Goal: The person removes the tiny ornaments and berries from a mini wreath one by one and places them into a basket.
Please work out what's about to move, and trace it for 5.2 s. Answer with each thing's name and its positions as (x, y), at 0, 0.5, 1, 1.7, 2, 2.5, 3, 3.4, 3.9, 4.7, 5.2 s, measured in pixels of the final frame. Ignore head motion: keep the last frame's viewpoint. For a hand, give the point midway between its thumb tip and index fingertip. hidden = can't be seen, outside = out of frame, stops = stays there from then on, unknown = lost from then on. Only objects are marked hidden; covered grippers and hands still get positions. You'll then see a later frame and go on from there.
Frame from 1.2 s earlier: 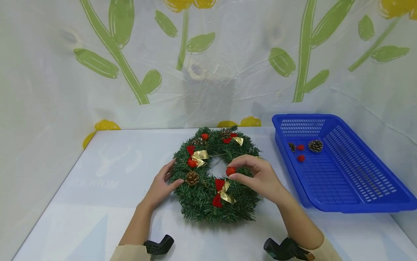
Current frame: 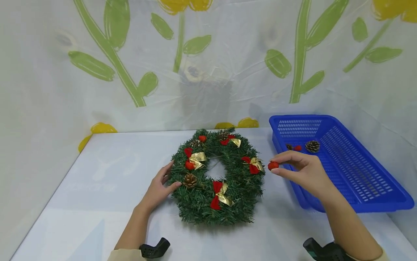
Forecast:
red berry ornament: (273, 166) (289, 149) (301, 152) (309, 147) (315, 142) (311, 145) (308, 147) (308, 152) (308, 156) stops
right hand: (274, 167) (287, 150) (301, 152) (309, 147) (315, 144) (311, 146) (307, 148) (306, 153) (306, 157) (307, 159) (310, 152)

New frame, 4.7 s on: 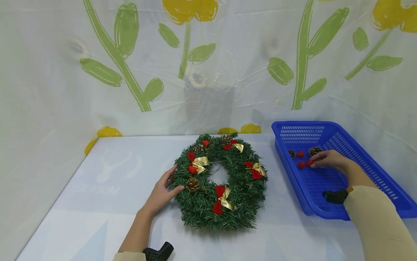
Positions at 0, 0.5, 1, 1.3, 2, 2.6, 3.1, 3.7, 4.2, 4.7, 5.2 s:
right hand: (309, 164) (312, 158) (310, 145) (309, 139) (298, 129) (281, 125) (267, 122) (250, 122) (234, 131) (225, 138) (225, 140)

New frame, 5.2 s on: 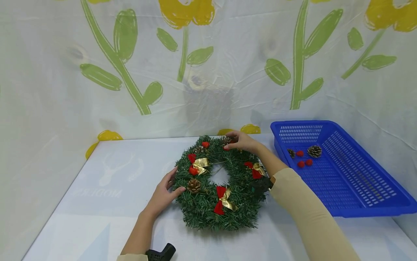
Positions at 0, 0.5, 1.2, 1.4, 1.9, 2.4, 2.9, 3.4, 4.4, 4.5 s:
small brown pine cone: (228, 140) (228, 140) (228, 140) (228, 141) (226, 143) (226, 139) (229, 135) (235, 130) (259, 121) (263, 120)
right hand: (224, 141) (222, 141) (222, 141) (222, 142) (222, 143) (226, 138) (230, 133) (237, 127) (262, 118) (265, 117)

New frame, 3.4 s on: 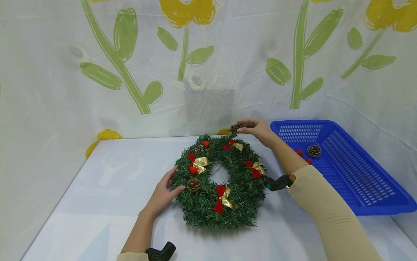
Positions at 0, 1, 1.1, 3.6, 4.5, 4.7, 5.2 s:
small brown pine cone: (235, 129) (260, 120) (263, 119) (321, 157) (320, 164) stops
right hand: (237, 126) (262, 118) (265, 117) (323, 157) (324, 165) (325, 167) (324, 158)

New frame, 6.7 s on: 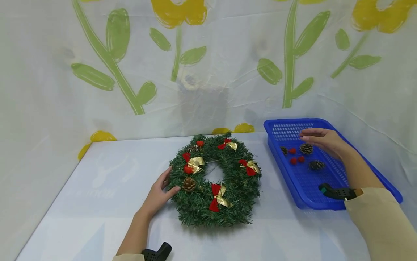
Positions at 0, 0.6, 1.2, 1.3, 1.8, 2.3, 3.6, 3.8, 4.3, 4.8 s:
right hand: (302, 136) (286, 131) (274, 124) (271, 123) (254, 123) (239, 126) (204, 136) (200, 139) (196, 144) (197, 145)

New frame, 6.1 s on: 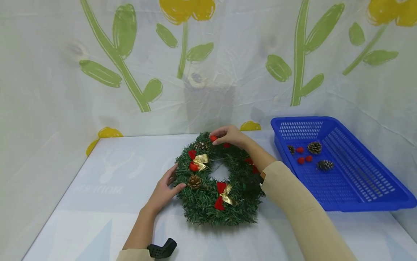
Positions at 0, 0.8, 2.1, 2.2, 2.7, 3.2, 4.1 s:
red berry ornament: (213, 138) (220, 142) (253, 130) (256, 130) (273, 131) (289, 134) (301, 147)
right hand: (210, 140) (218, 143) (251, 133) (254, 133) (269, 134) (285, 137) (300, 149)

